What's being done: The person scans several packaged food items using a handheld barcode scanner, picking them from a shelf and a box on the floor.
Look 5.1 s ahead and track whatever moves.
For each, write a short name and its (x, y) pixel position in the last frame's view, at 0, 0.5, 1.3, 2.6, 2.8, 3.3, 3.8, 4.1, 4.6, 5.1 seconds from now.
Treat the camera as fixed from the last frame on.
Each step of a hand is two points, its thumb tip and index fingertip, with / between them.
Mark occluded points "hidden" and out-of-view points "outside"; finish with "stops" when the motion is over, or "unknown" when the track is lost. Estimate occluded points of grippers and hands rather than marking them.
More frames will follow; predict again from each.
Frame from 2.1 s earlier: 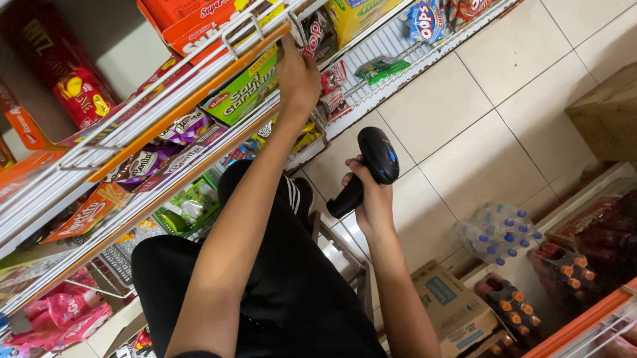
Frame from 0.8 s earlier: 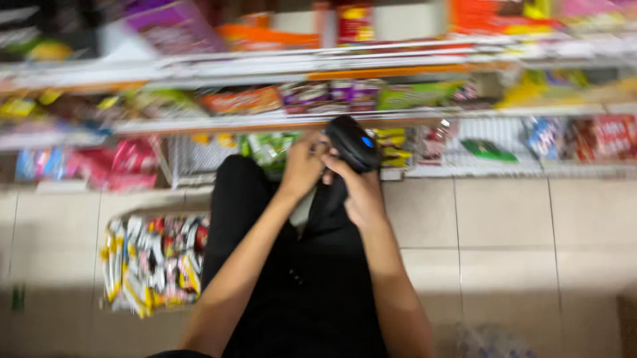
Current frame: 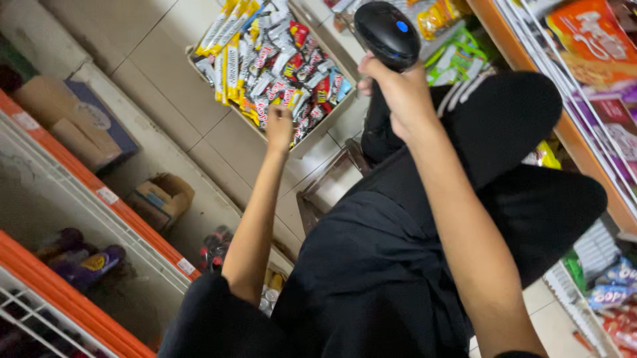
black handheld barcode scanner: (386, 42) (369, 64) (365, 67) (460, 124) (475, 131) (588, 175) outside outside outside outside
black Top wafer bar: hidden hidden hidden (392, 95) (407, 102) (528, 150) outside outside outside outside
left hand: (286, 107)/(288, 111) (310, 125)/(304, 113) (326, 108)/(323, 102) (405, 43)/(443, 67) (430, 49)/(467, 83) (577, 110)/(582, 121) outside outside outside outside
right hand: (364, 65)/(367, 57) (362, 84)/(366, 77) (356, 86)/(361, 82) (461, 145)/(469, 119) (476, 153)/(483, 128) (528, 176)/(565, 161) outside outside outside outside

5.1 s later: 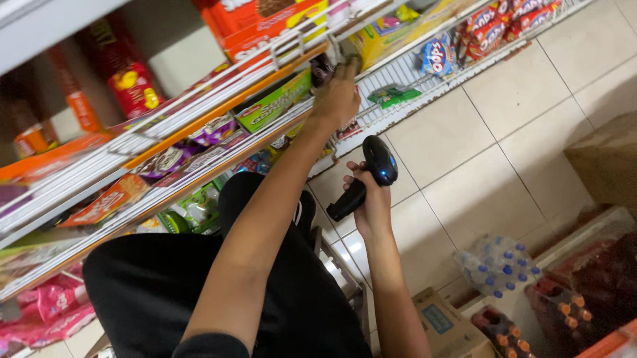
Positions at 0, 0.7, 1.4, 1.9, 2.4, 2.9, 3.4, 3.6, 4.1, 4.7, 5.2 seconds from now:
black handheld barcode scanner: (373, 169) (50, 303) outside outside outside outside outside outside outside outside (225, 257)
black Top wafer bar: hidden hidden hidden hidden hidden hidden outside outside outside outside (171, 272)
left hand: (354, 96)/(352, 59) (10, 341)/(14, 327) outside outside outside outside outside outside outside outside (182, 281)/(166, 265)
right hand: (357, 173)/(361, 166) (57, 336)/(54, 328) outside outside outside outside outside outside outside outside (183, 287)/(194, 251)

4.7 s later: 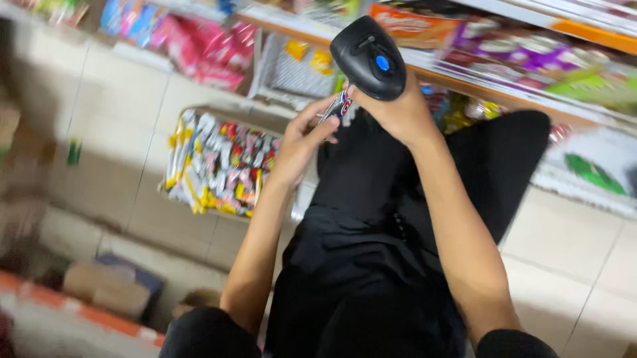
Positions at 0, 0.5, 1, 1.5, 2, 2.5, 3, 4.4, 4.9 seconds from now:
black handheld barcode scanner: (369, 60) (627, 123) outside outside (601, 132) (286, 86) (212, 132) (208, 150) (206, 150)
black Top wafer bar: (337, 105) (544, 105) outside (636, 64) hidden hidden hidden hidden hidden
left hand: (336, 122)/(339, 98) (535, 118)/(557, 96) outside outside/(628, 49) (568, 105)/(596, 77) (244, 127)/(245, 115) (233, 183)/(230, 182) (251, 175)/(244, 169) (243, 176)/(244, 176)
right hand: (348, 97)/(355, 71) (567, 119)/(593, 102) outside outside (575, 133)/(585, 123) (280, 122)/(276, 107) (217, 150)/(220, 136) (221, 162)/(216, 150) (220, 163)/(211, 148)

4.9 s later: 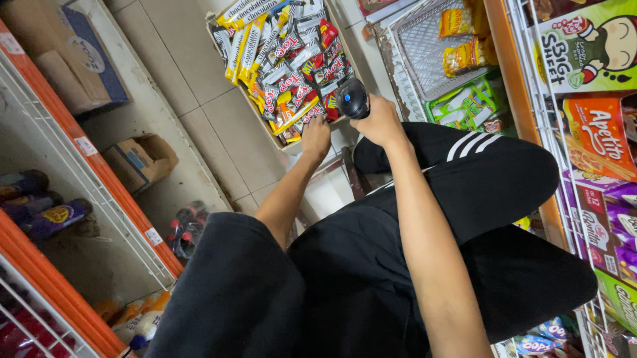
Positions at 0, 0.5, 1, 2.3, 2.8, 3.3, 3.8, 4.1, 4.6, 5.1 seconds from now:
black handheld barcode scanner: (352, 99) (348, 92) (361, 79) (342, 108) (390, 81) (618, 279) outside outside outside outside
black Top wafer bar: hidden (304, 97) (325, 88) (307, 85) (340, 121) (473, 229) outside outside outside hidden
left hand: (325, 129)/(325, 128) (291, 101)/(292, 97) (302, 90)/(303, 76) (310, 70)/(312, 65) (350, 98)/(353, 82) (516, 220)/(522, 221) outside outside outside (625, 352)/outside
right hand: (352, 122)/(357, 102) (347, 115)/(352, 98) (346, 97)/(349, 96) (351, 121)/(348, 105) (371, 107)/(386, 88) (572, 291)/(614, 272) outside outside outside outside

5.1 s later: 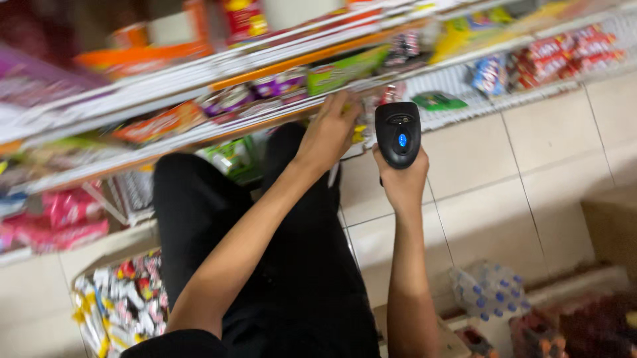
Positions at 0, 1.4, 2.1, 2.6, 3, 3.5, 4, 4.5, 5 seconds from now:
black handheld barcode scanner: (398, 134) (148, 290) (96, 271) (61, 270) (108, 262) (221, 196) (388, 161) (427, 165) (425, 157)
black Top wafer bar: hidden hidden (117, 293) (80, 286) (84, 264) (190, 238) (353, 159) (387, 59) (377, 50)
left hand: (347, 126)/(362, 100) (172, 321)/(169, 321) (121, 306)/(108, 297) (83, 294)/(53, 290) (90, 276)/(53, 256) (183, 248)/(183, 219) (352, 177)/(352, 150) (396, 75)/(400, 59) (389, 56)/(384, 59)
right hand: (379, 146)/(387, 145) (164, 291)/(156, 284) (112, 288)/(110, 278) (77, 286)/(59, 265) (130, 271)/(115, 258) (206, 233)/(210, 200) (359, 169)/(372, 155) (404, 163)/(410, 157) (403, 155)/(408, 150)

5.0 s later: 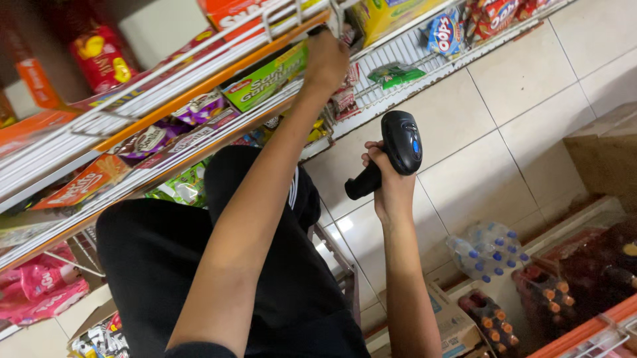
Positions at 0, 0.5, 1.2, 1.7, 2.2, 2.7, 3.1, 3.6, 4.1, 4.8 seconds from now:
black handheld barcode scanner: (396, 149) (298, 188) outside outside outside outside outside outside outside outside
left hand: (340, 41)/(336, 45) (213, 170)/(218, 154) outside/(99, 356) (166, 347)/(157, 340) (170, 343)/(163, 337) (125, 353)/(103, 355) (108, 356)/outside (112, 351)/(96, 354) (126, 357)/outside (106, 349)/(89, 350)
right hand: (372, 151)/(377, 144) (272, 216)/(272, 186) outside outside outside outside outside outside outside outside

